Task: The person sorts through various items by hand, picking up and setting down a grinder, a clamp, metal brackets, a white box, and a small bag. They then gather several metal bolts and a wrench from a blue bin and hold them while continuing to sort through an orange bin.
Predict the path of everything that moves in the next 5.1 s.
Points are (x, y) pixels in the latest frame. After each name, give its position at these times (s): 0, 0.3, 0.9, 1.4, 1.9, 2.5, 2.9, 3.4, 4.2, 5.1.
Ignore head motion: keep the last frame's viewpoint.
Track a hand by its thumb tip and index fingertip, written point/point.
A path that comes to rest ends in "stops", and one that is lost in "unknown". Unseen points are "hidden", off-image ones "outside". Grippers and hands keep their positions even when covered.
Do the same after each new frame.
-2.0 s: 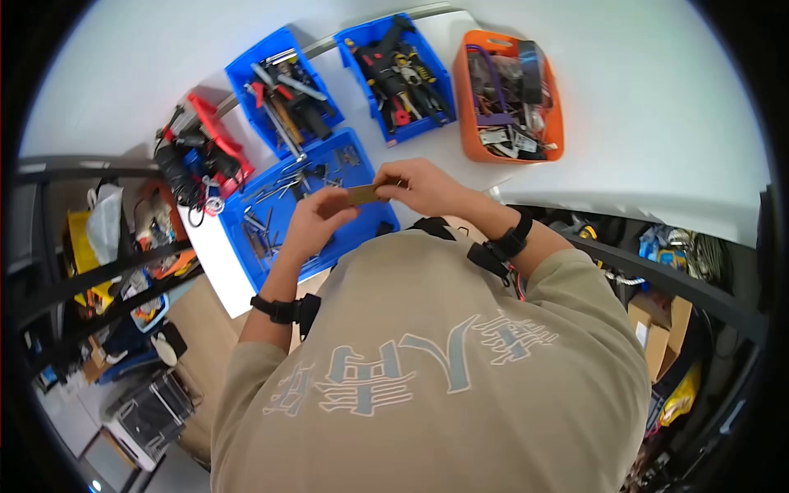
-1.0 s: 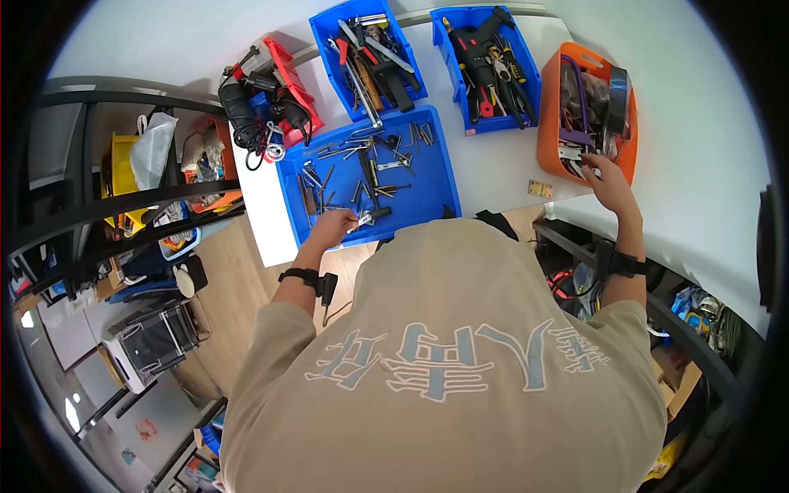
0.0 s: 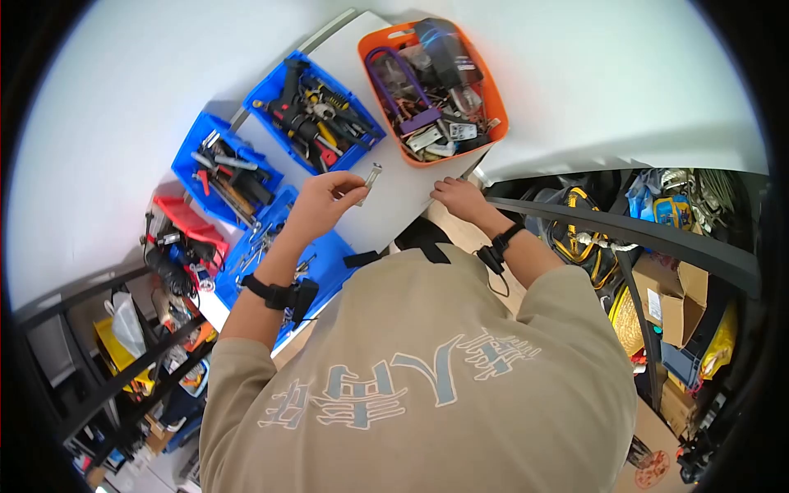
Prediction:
brass hinge: (464, 149) (499, 121) (433, 151) hidden hidden hidden hidden hidden hidden hidden
narrow silver metal bracket: (370, 181) (418, 136) hidden hidden hidden hidden hidden hidden hidden hidden
square silver metal bracket: hidden hidden hidden hidden (286, 306) (278, 276) (438, 127) hidden hidden hidden
brass hinge plate: hidden hidden hidden (252, 308) (252, 308) (252, 308) hidden hidden (267, 276) (341, 193)
left hand: (364, 193)/(361, 187) (417, 141)/(412, 140) (427, 162)/(426, 156) (296, 306)/(293, 301) (278, 307)/(275, 305) (273, 282)/(267, 280) (265, 299)/(256, 298) (261, 310)/(260, 312) (268, 290)/(272, 282) (295, 276)/(280, 276)
right hand: (444, 198)/(436, 195) (497, 132)/(501, 121) (440, 143)/(439, 143) (453, 102)/(455, 95) (371, 161)/(372, 152) (282, 279)/(276, 263) (438, 128)/(442, 125) (437, 136)/(439, 128) (315, 227)/(309, 214) (450, 132)/(447, 136)

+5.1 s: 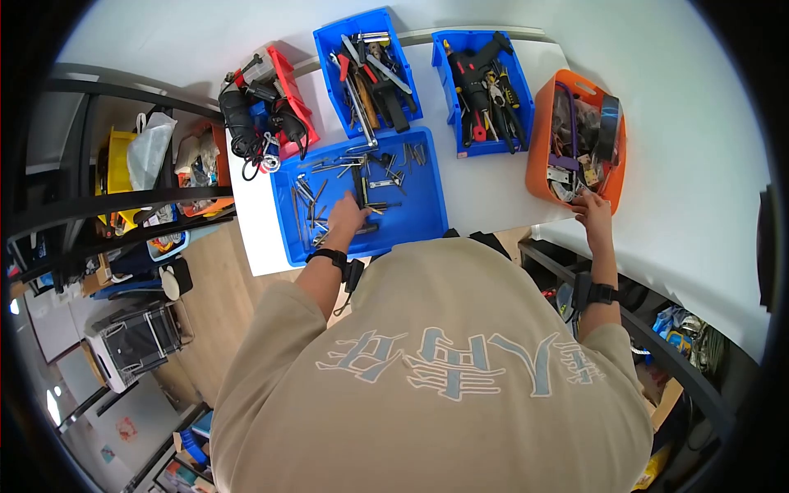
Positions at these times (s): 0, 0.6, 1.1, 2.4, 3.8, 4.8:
brass hinge plate: (515, 178) (589, 172) hidden hidden hidden hidden
dark hammer: (359, 191) (351, 215) (362, 225) hidden hidden hidden
bunch of metal bolts: hidden hidden hidden (331, 233) (348, 234) (353, 232)
left hand: (369, 210)/(352, 201) (348, 231)/(343, 223) (345, 225)/(353, 221) (324, 247)/(316, 228) (338, 225)/(338, 226) (352, 253)/(346, 231)
right hand: (587, 190)/(579, 190) (512, 178)/(509, 167) (412, 205)/(411, 191) (350, 238)/(332, 216) (359, 237)/(348, 223) (361, 245)/(363, 227)

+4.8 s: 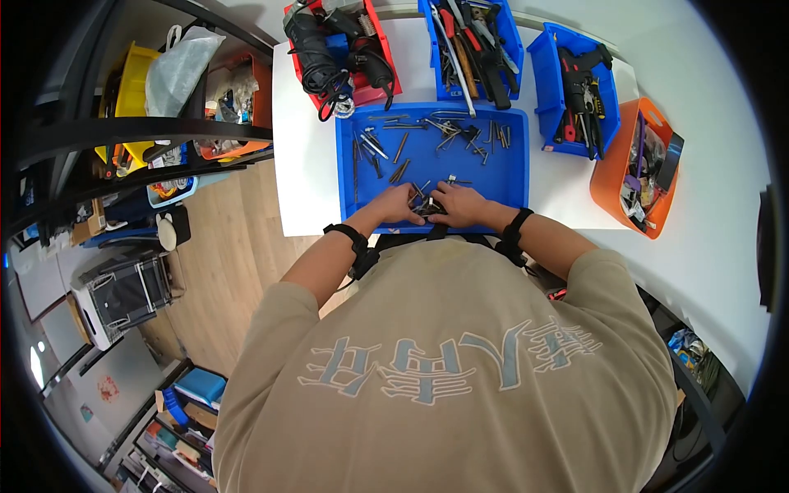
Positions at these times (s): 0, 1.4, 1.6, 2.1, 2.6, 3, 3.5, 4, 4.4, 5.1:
bunch of metal bolts: (424, 203) (442, 212) (445, 213) (448, 215) (441, 186) (439, 174) (442, 150) (442, 143) (449, 148) (609, 168)
long steel bolt: hidden hidden hidden hidden hidden hidden hidden (481, 150) (504, 161) (648, 204)
left hand: (422, 226)/(413, 200) (435, 230)/(433, 218) (435, 234)/(437, 223) (437, 234)/(439, 225) (439, 192)/(440, 193) (430, 138)/(448, 164) (424, 117)/(455, 127) (422, 103)/(447, 112) (433, 106)/(460, 115) (605, 129)/(624, 146)
right hand: (433, 219)/(435, 199) (445, 220)/(444, 218) (446, 224)/(442, 218) (454, 228)/(447, 212) (454, 191)/(446, 182) (455, 181)/(447, 164) (444, 183)/(435, 160) (490, 156)/(485, 140) (513, 171)/(513, 161) (651, 206)/(648, 201)

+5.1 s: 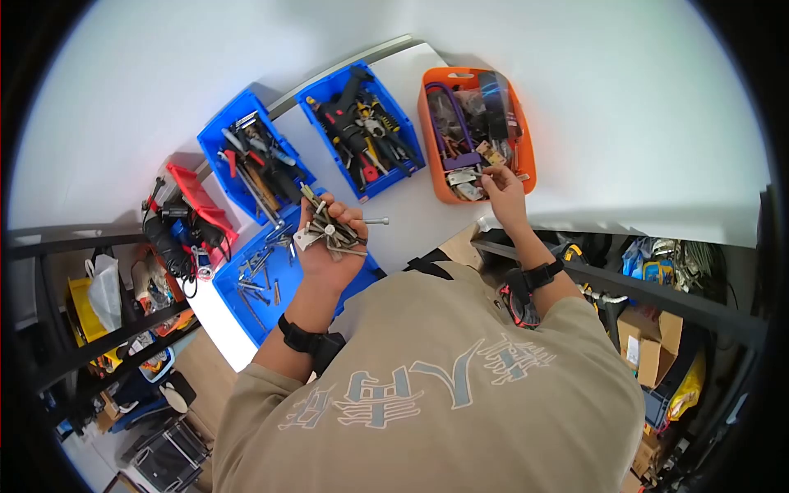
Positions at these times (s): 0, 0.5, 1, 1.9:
bunch of metal bolts: (328, 228) (439, 170) (440, 157) (447, 148)
silver sleeve bolt: (375, 222) (435, 177) (487, 139) hidden
left hand: (306, 199)/(325, 200) (411, 141)/(438, 141) (413, 130)/(441, 127) (426, 121)/(457, 111)
right hand: (482, 175)/(481, 170) (477, 176)/(471, 173) (499, 145)/(503, 136) (470, 153)/(468, 137)

